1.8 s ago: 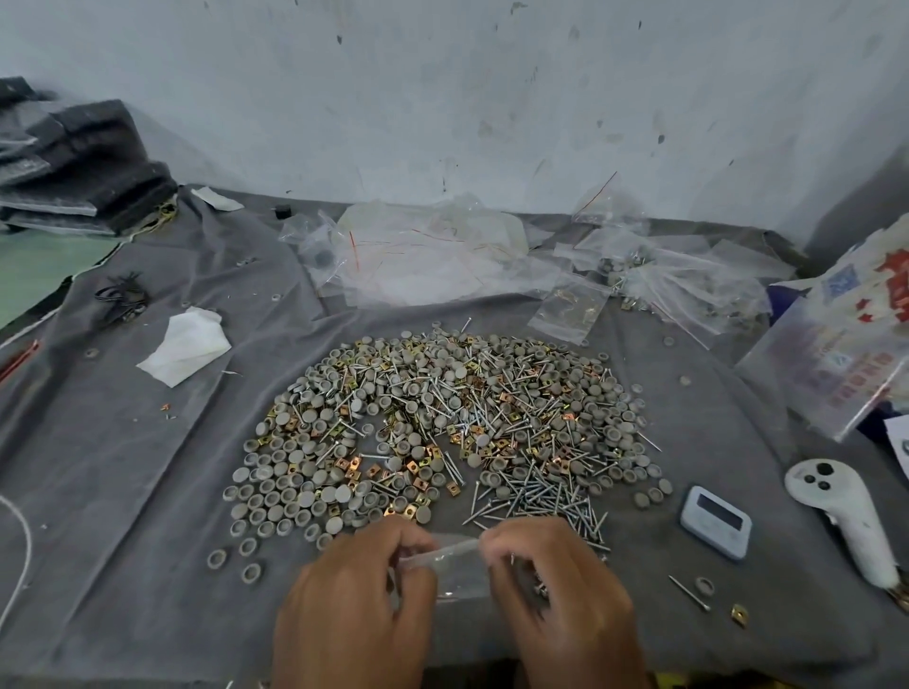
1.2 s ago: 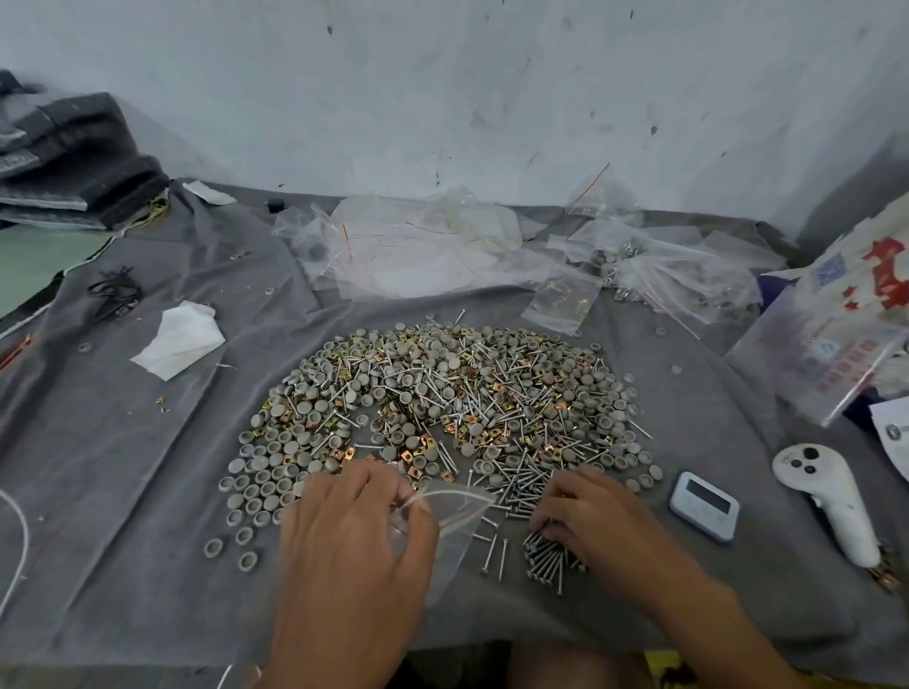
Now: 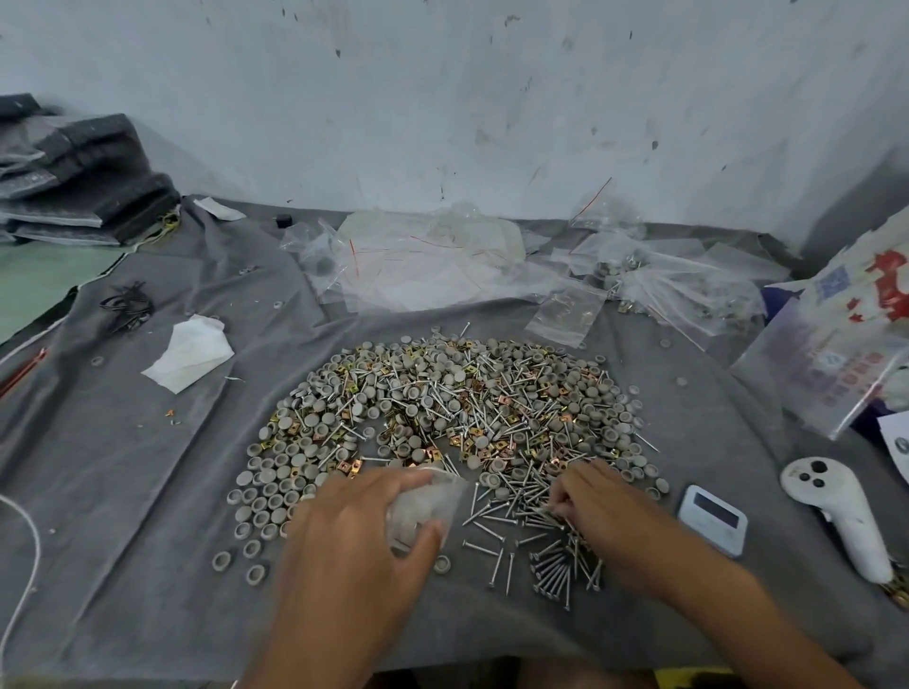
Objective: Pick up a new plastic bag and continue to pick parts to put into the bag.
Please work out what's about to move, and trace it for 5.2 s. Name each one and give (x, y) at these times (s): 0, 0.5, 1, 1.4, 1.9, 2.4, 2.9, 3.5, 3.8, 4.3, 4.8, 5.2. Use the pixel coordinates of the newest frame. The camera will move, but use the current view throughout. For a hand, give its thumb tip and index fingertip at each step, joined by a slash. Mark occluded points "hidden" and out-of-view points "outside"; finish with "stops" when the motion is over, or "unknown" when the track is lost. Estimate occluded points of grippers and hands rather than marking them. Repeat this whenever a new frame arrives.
clear zip bag with parts: (426, 511) (452, 510) (455, 507) (464, 517) (462, 513) (465, 523) (461, 513) (457, 512) (458, 511) (452, 525) (459, 515) (454, 512)
left hand: (450, 530)/(442, 478) (480, 547)/(461, 486) (473, 553)/(458, 485) (480, 560)/(467, 490) (481, 553)/(468, 486) (484, 551)/(475, 490) (478, 562)/(464, 490) (484, 551)/(466, 479) (487, 552)/(467, 478) (474, 551)/(468, 497) (476, 558)/(473, 502) (472, 562)/(467, 501)
right hand: (546, 511)/(547, 516) (475, 513)/(472, 504) (543, 469)/(542, 461) (536, 557)/(524, 535) (535, 558)/(529, 547) (480, 515)/(470, 485) (548, 566)/(526, 551) (534, 570)/(527, 555) (532, 555)/(524, 554) (462, 531)/(467, 514) (576, 433)/(567, 418) (550, 420)/(547, 417)

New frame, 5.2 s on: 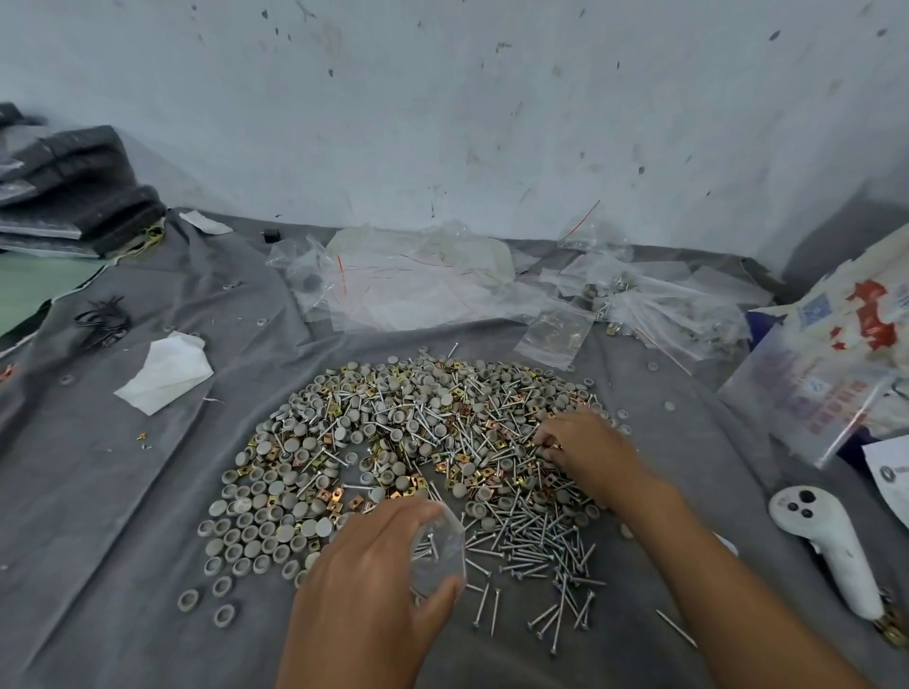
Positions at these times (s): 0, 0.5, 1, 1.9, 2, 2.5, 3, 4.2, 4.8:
left hand: (455, 604)/(451, 538) (456, 609)/(442, 528) (469, 580)/(452, 517) (461, 587)/(449, 517) (465, 581)/(452, 511) (460, 582)/(447, 513) (462, 584)/(446, 517) (461, 591)/(445, 519) (469, 589)/(450, 511)
right hand: (539, 446)/(536, 443) (542, 423)/(541, 425) (446, 563)/(430, 534) (580, 459)/(549, 437) (572, 456)/(551, 442) (574, 446)/(557, 448) (558, 437)/(556, 444) (574, 476)/(561, 457) (561, 444)/(561, 447)

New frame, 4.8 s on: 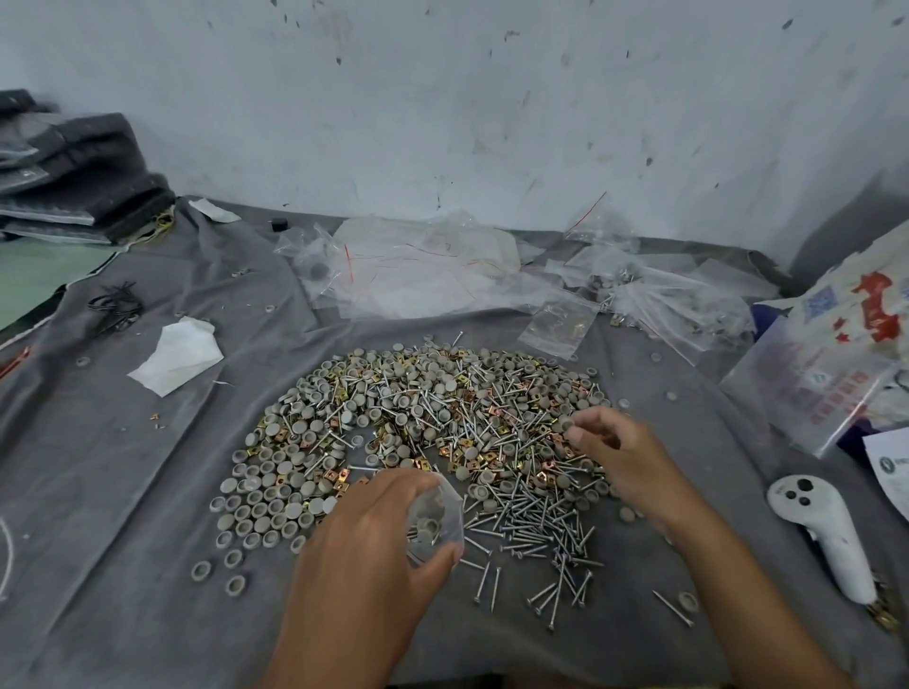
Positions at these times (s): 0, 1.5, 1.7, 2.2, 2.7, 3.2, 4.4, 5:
clear zip bag with parts: (435, 519) (361, 533) (372, 537) (387, 528) (383, 524) (415, 464) (381, 457) (342, 459)
left hand: (469, 560)/(452, 487) (401, 571)/(386, 507) (400, 594)/(383, 516) (428, 563)/(405, 485) (419, 560)/(398, 487) (437, 480)/(417, 425) (410, 483)/(386, 425) (369, 490)/(343, 431)
right hand: (561, 428)/(561, 430) (413, 463)/(416, 454) (414, 457)/(408, 447) (411, 460)/(416, 462) (405, 466)/(406, 458) (454, 396)/(455, 398) (457, 451)/(451, 439) (398, 540)/(376, 510)

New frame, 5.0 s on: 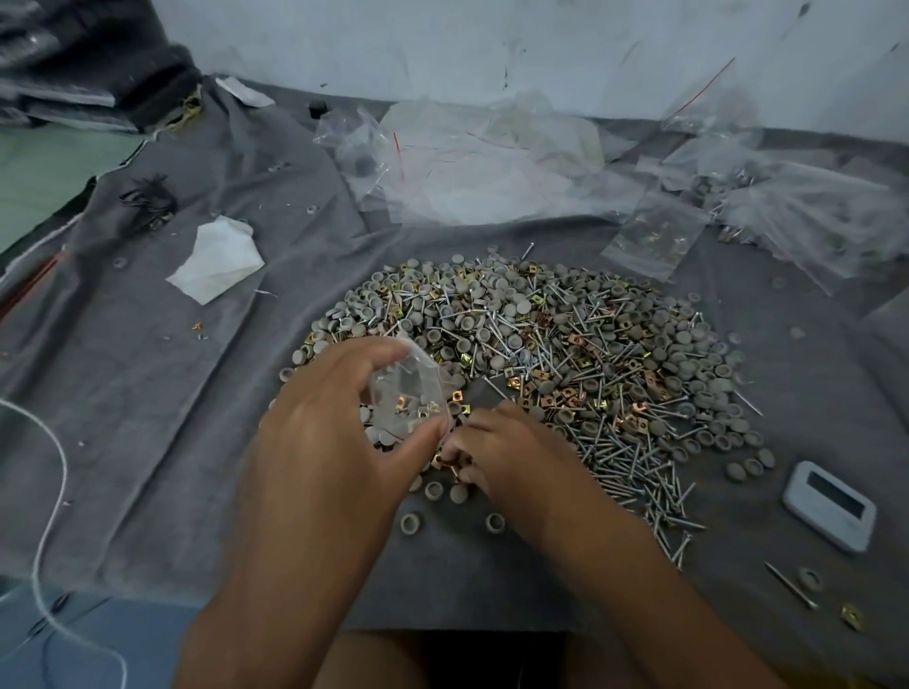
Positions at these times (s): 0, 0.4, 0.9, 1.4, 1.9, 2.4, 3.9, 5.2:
clear zip bag with parts: (408, 395) (410, 410) (406, 412) (411, 416) (419, 424) (453, 430) (417, 423) (467, 452)
left hand: (441, 435)/(409, 361) (441, 450)/(412, 373) (443, 449)/(417, 374) (444, 454)/(412, 381) (457, 457)/(429, 382) (484, 465)/(461, 389) (451, 459)/(428, 379) (499, 448)/(513, 397)
right hand: (462, 479)/(437, 446) (467, 476)/(466, 463) (492, 439)/(501, 434) (465, 476)/(446, 456) (487, 457)/(500, 457) (463, 425)/(480, 400) (479, 462)/(476, 451) (526, 415)/(520, 400)

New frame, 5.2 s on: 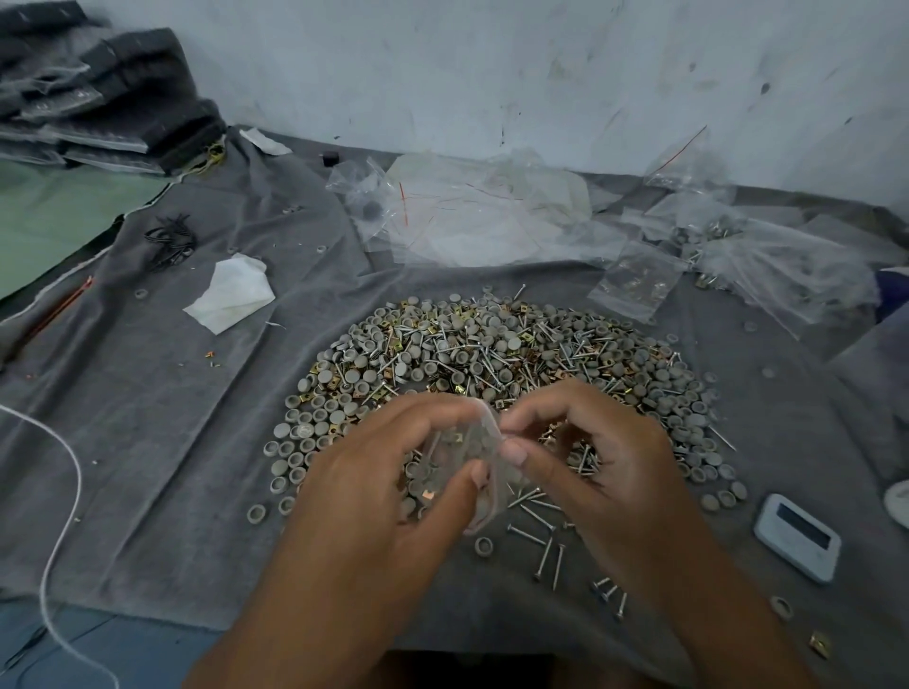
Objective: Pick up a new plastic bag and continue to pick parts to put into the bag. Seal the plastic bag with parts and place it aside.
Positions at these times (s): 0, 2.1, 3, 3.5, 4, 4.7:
clear zip bag with parts: (457, 466) (526, 618) (535, 581) (545, 579) (554, 577) (544, 451)
left hand: (483, 462)/(497, 419) (561, 599)/(550, 510) (549, 557)/(547, 525) unknown
right hand: (508, 435)/(503, 423) (562, 626)/(591, 623) (609, 579)/(618, 518) unknown

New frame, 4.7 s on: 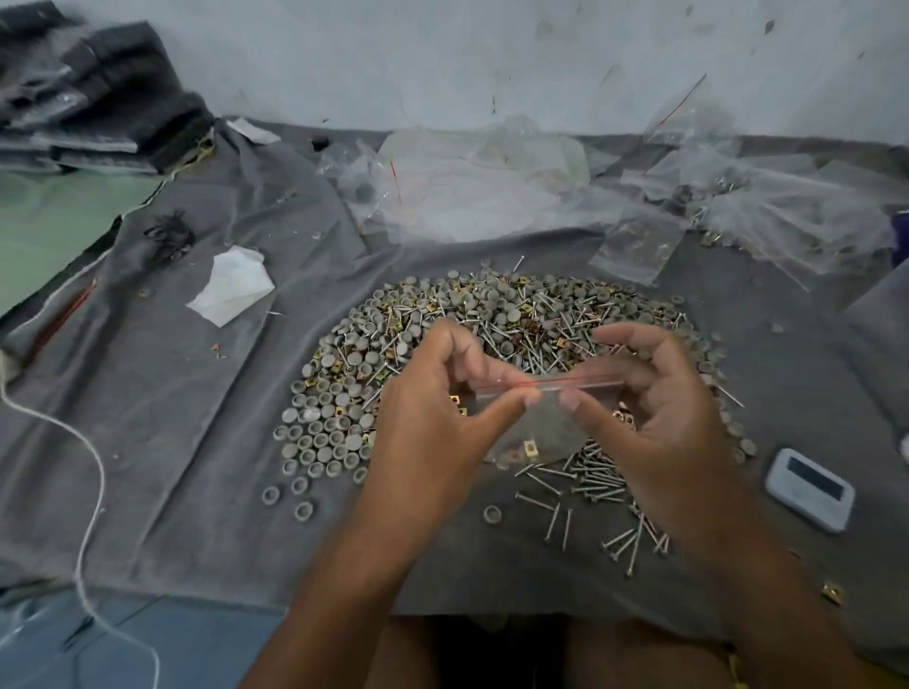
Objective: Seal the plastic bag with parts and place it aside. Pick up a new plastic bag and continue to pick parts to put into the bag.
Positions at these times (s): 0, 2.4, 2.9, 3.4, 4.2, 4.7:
clear zip bag with parts: (543, 419) (766, 156) stops
clear zip bag with red strip: hidden (560, 193) (514, 193) (539, 168) (495, 310) (459, 296)
left hand: (533, 386)/(483, 375) (546, 328)/(545, 324) (466, 301)/(464, 299) (476, 298)/(478, 296) (481, 312)/(486, 324) (474, 309)/(476, 309)
right hand: (562, 393)/(594, 331) (545, 220)/(554, 207) (530, 192)/(527, 201) (553, 196)/(536, 203) (515, 332)/(516, 333) (475, 436)/(459, 416)

